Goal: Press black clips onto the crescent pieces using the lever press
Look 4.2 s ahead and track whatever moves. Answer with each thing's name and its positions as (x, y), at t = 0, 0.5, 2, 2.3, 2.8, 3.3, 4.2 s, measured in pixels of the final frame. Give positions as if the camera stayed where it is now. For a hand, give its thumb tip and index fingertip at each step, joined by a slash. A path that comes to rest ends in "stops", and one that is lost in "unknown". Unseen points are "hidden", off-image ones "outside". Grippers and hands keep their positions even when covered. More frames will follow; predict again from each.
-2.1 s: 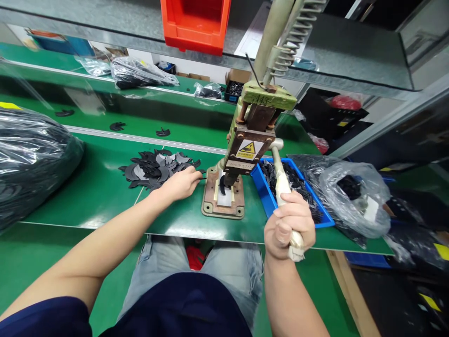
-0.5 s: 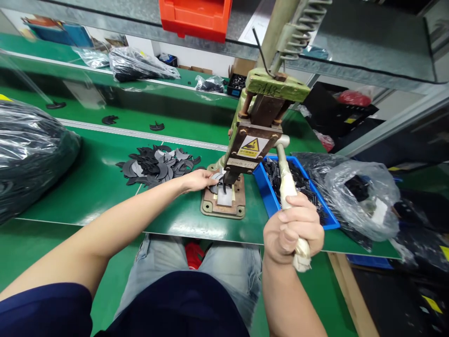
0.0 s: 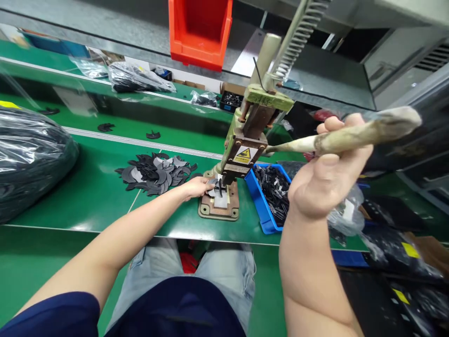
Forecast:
tape-wrapped press lever: (337, 140) (336, 154) stops
dark crescent piece: (215, 186) (200, 200) (207, 222) (209, 223) (201, 211) (191, 139) (190, 144)
left hand: (221, 186)/(210, 189) (210, 200)/(197, 205) (216, 211)/(199, 215) (219, 212)/(200, 214) (212, 213)/(206, 214) (195, 146)/(193, 142) (198, 216)/(200, 210)
right hand: (330, 168)/(353, 130) (217, 210)/(221, 201) (214, 224)/(211, 219) (212, 226)/(208, 220) (215, 223)/(214, 215) (241, 237)/(239, 230) (282, 212)/(285, 205)

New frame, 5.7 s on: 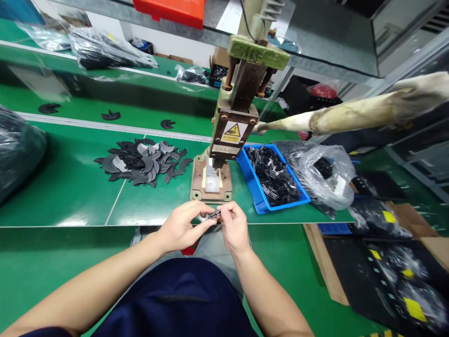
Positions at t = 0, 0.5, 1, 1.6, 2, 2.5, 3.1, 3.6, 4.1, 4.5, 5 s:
tape-wrapped press lever: (340, 116) (340, 116) (296, 158) (269, 175) stops
small black clip: (214, 215) (206, 173) (212, 172) stops
dark crescent piece: hidden hidden hidden hidden hidden (175, 180) (189, 178) (206, 170) (208, 167) (209, 173) (212, 172)
left hand: (212, 223)/(216, 215) (202, 174)/(205, 174) (204, 175)/(211, 174) (168, 167)/(171, 164) (180, 178)/(170, 172) (175, 184)/(174, 184) (191, 182)/(184, 185) (214, 169)/(203, 172) (215, 172)/(211, 170) (217, 171)/(214, 170) (174, 166)/(177, 164)
right hand: (221, 208)/(219, 210) (341, 160)/(323, 145) (314, 172)/(302, 189) (261, 209)/(262, 214) stops

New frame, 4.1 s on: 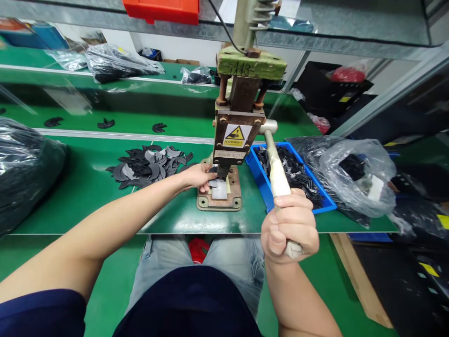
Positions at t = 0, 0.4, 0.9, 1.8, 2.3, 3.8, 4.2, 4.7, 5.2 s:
tape-wrapped press lever: (281, 185) (280, 185) (280, 185) (278, 185) (278, 185) (278, 183) (385, 105) (378, 110) (378, 110)
small black clip: (220, 178) (220, 178) (220, 178) (220, 178) (220, 178) (220, 178) (214, 178) (213, 208) (215, 207)
dark crescent piece: (213, 172) (214, 179) (216, 178) (216, 178) (216, 178) (216, 178) (211, 179) (212, 210) (208, 206)
dark crescent piece: hidden hidden hidden (187, 227) (202, 175) (206, 176) (197, 179) (185, 215) (187, 213)
left hand: (222, 177)/(218, 175) (224, 176)/(220, 175) (179, 172)/(183, 169) (186, 230)/(195, 229) (209, 176)/(203, 178) (217, 176)/(207, 178) (210, 175)/(199, 179) (209, 207)/(196, 209) (205, 200)/(195, 199)
right hand: (275, 228)/(276, 232) (272, 226)/(276, 232) (272, 224)/(277, 231) (272, 225)/(277, 230) (274, 227)/(274, 230) (280, 225)/(280, 228) (386, 153)/outside (205, 207)/(211, 206) (213, 210)/(212, 208)

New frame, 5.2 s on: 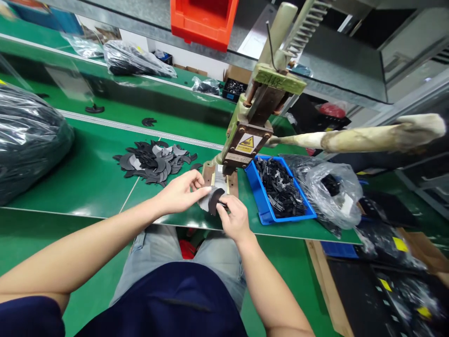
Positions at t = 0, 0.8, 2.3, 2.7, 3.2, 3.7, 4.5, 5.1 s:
dark crescent piece: (207, 198) (208, 189) (189, 129) stops
small black clip: hidden hidden hidden hidden (276, 188) (270, 193) (229, 217) (221, 179)
left hand: (214, 194)/(204, 193) (209, 193)/(201, 195) (196, 169)/(196, 175) (171, 172)/(179, 178) (164, 192)/(168, 198) (198, 204)/(197, 203) (224, 219)/(222, 220) (217, 179)/(217, 179)
right hand: (218, 205)/(216, 203) (226, 208)/(224, 199) (282, 202)/(284, 197) (274, 190)/(276, 186) (274, 189)/(274, 188) (273, 196)/(274, 194) (228, 222)/(227, 216) (324, 166)/(350, 136)

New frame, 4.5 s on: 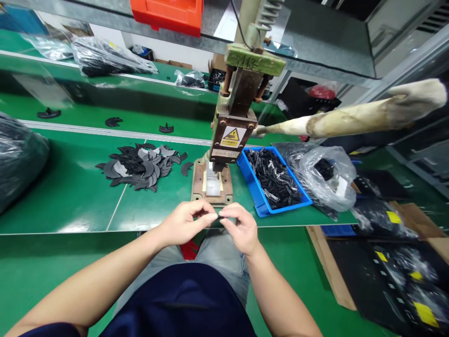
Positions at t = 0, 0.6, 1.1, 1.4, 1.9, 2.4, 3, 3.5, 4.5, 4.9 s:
tape-wrapped press lever: (340, 121) (331, 123) (271, 175) (269, 176) (271, 179) (271, 177) stops
small black clip: (218, 217) (211, 176) (213, 176) stops
dark crescent piece: hidden hidden hidden (186, 164) (188, 165) (190, 172) (204, 175) (208, 174) (213, 175) (213, 175)
left hand: (215, 219)/(214, 219) (208, 176)/(208, 177) (210, 176)/(211, 178) (187, 166)/(188, 163) (188, 169)/(184, 168) (189, 175)/(190, 168) (209, 172)/(200, 174) (215, 174)/(206, 174) (176, 159)/(177, 157) (177, 162)/(181, 155)
right hand: (222, 220)/(220, 215) (310, 153)/(336, 116) (268, 196)/(267, 204) (264, 202)/(263, 205) (263, 204)/(262, 207) (262, 204)/(261, 206) (263, 204)/(261, 205) stops

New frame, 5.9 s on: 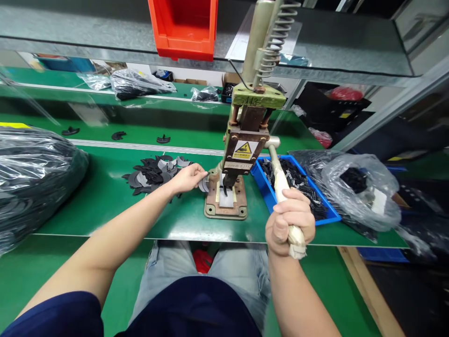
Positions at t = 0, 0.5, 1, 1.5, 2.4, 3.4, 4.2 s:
tape-wrapped press lever: (283, 191) (282, 191) (282, 191) (282, 190) (352, 137) stops
small black clip: (227, 186) (227, 186) (227, 186) (227, 186) (221, 189) (228, 210) hidden
dark crescent piece: (225, 187) (225, 187) (225, 187) (225, 187) (219, 189) (222, 209) hidden
dark crescent piece: (204, 183) (210, 186) (211, 183) (216, 184) (211, 189) (215, 208) (200, 181)
left hand: (207, 172)/(202, 175) (207, 191)/(213, 186) (217, 185)/(210, 181) (222, 183)/(215, 185) (219, 184)/(208, 189) (220, 201)/(208, 203) (205, 183)/(200, 186)
right hand: (278, 217)/(278, 220) (278, 217)/(278, 220) (277, 218)/(278, 220) (278, 218)/(279, 220) (296, 171)/(315, 153) (225, 213)/(223, 212) (235, 220)/(233, 209)

